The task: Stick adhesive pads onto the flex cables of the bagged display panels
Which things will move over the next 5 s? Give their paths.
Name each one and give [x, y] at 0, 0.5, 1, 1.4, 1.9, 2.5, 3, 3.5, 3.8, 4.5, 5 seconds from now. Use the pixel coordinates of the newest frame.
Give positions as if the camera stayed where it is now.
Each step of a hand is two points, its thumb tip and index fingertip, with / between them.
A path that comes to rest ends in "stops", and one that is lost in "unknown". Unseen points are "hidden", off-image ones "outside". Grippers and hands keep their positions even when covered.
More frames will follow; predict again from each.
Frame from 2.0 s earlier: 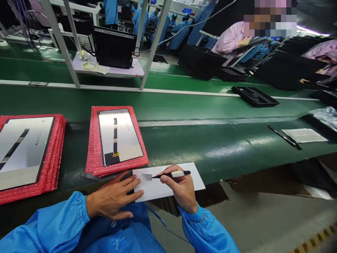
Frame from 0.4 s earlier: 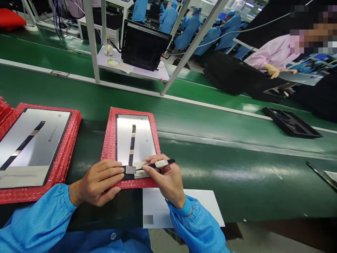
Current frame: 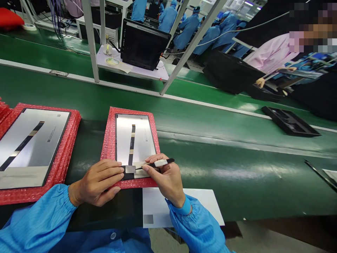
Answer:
black tweezers with white band: [156, 164] [156, 164] [156, 164] [156, 164] [155, 164] [159, 164] [158, 162] [159, 162] [165, 161] [170, 165] [167, 168]
gray adhesive pad: [131, 169] [131, 168] [131, 169] [132, 168] [132, 168] hidden hidden hidden hidden [132, 178] [132, 178]
left hand: [116, 185]/[125, 176] [117, 184]/[126, 176] [118, 192]/[128, 177] [118, 191]/[127, 177] [118, 191]/[128, 176] [129, 206]/[137, 174] [116, 204]/[135, 179] [114, 203]/[131, 175] [130, 200]/[136, 169] [111, 157]/[102, 166] [111, 157]/[100, 167]
right hand: [144, 165]/[150, 164] [143, 165]/[148, 164] [143, 164]/[148, 164] [143, 164]/[148, 164] [143, 165]/[148, 164] [147, 163]/[151, 163] [147, 161]/[150, 162] [147, 161]/[150, 162] [158, 158]/[158, 162] [158, 166]/[165, 174] [155, 170]/[164, 179]

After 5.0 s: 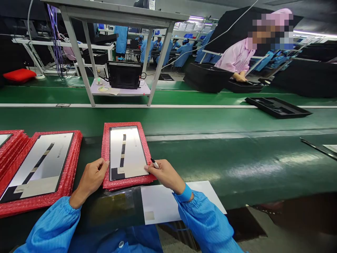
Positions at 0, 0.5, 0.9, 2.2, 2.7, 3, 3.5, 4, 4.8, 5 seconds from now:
black tweezers with white band: [155, 164] [154, 165] [156, 166] [176, 172] [172, 177] [182, 186] [185, 192] [163, 202] [143, 199] [143, 199]
display panel on red bubble bag: [127, 152] [126, 152] [128, 150] [39, 167] [47, 167] [50, 166] [40, 165] stops
left hand: [109, 161]/[101, 172] [110, 161]/[102, 171] [118, 154]/[109, 144] [15, 169]/[10, 169] [68, 139]/[67, 135] [74, 135]/[73, 133] [74, 135]/[73, 128] [121, 224]/[127, 206] [127, 221]/[129, 201] [128, 220]/[129, 201]
right hand: [146, 167]/[156, 174] [145, 167]/[156, 174] [145, 167]/[156, 173] [163, 172]/[166, 180] [158, 177]/[160, 182] [166, 185]/[168, 190] [172, 185]/[169, 195] [162, 194]/[155, 203] [132, 197]/[132, 197] [132, 197]/[131, 196]

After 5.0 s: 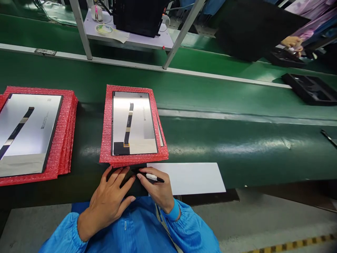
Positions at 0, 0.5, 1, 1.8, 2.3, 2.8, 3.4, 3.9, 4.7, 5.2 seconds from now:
black tweezers with white band: [151, 176] [151, 176] [152, 179] [163, 148] [150, 141] [151, 141] [151, 141] [153, 141] stops
yellow tape piece: hidden hidden hidden [134, 149] [126, 145] stops
left hand: [133, 193]/[135, 176] [133, 193]/[135, 176] [133, 193]/[135, 176] [117, 156]/[123, 152] [115, 155]/[122, 151] [115, 156]/[122, 151] [117, 164]/[126, 150] [122, 170]/[130, 151] [114, 170]/[126, 152] [122, 170]/[130, 149]
right hand: [139, 174]/[138, 172] [139, 174]/[138, 172] [139, 176]/[138, 175] [150, 146]/[153, 147] [138, 141]/[141, 142] [139, 141]/[143, 142] [139, 141]/[142, 142] [141, 140]/[143, 141] stops

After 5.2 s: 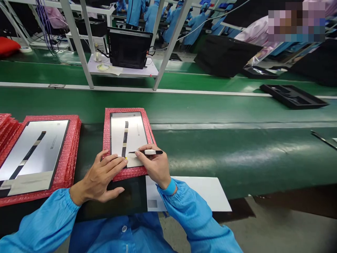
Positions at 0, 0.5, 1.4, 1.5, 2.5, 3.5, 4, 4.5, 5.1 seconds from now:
black tweezers with white band: [147, 152] [184, 182] [176, 200] [176, 200] [176, 200] [177, 203] [188, 207] [171, 165] [148, 154]
gray adhesive pad: [152, 204] [152, 204] [152, 204] [152, 204] [152, 204] [153, 203] [156, 206] [142, 165] [125, 161]
left hand: [121, 183]/[127, 162] [138, 227]/[151, 216] [138, 232]/[160, 211] [138, 232]/[160, 211] [137, 231]/[160, 211] [148, 242]/[162, 211] [147, 240]/[162, 211] [133, 200]/[139, 193] [114, 172]/[119, 166]
right hand: [137, 151]/[139, 152] [169, 180]/[170, 179] [166, 200]/[165, 199] [166, 200]/[166, 199] [166, 200]/[166, 200] [167, 204]/[167, 203] [175, 204]/[175, 203] [158, 163]/[163, 163] [138, 155]/[143, 155]

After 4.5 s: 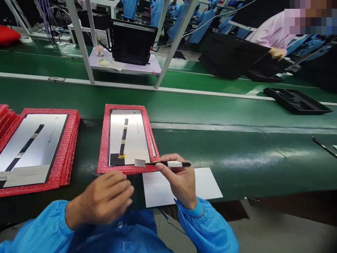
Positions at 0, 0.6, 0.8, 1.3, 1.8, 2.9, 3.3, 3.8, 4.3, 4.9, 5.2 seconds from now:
black tweezers with white band: [170, 164] [146, 152] [146, 152] stops
gray adhesive pad: [140, 163] [123, 157] stops
left hand: [129, 197]/[135, 190] [111, 168]/[117, 163] [111, 167]/[117, 163] [112, 167]/[117, 163] [111, 167]/[117, 163] [111, 167]/[116, 164] [112, 168]/[116, 164] [113, 174]/[119, 163] [114, 173]/[120, 163] [116, 179]/[124, 163] [118, 182]/[126, 162]
right hand: [156, 162]/[161, 162] [136, 153]/[142, 152] stops

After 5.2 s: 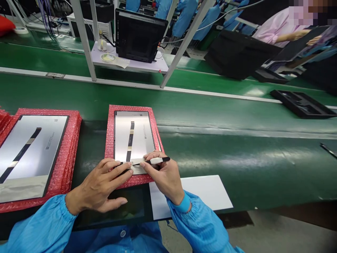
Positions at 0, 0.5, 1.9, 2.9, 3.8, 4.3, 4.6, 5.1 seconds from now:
black tweezers with white band: [152, 162] [157, 160] [217, 174] outside [246, 208] [155, 191] [139, 182] [175, 176]
white backing sheet: [190, 196] [190, 196] [190, 196] [227, 236] hidden hidden hidden hidden
left hand: [124, 195]/[133, 173] [127, 196]/[136, 171] [115, 185]/[128, 175] [104, 172]/[103, 161] [121, 160]/[103, 140] [126, 164]/[107, 138] [124, 164]/[106, 140] [111, 155]/[108, 153]
right hand: [143, 161]/[147, 161] [146, 157]/[149, 159] [206, 168]/[198, 169] outside [229, 187]/[228, 186] [149, 178]/[143, 169] [134, 185]/[131, 163] [161, 172]/[160, 164]

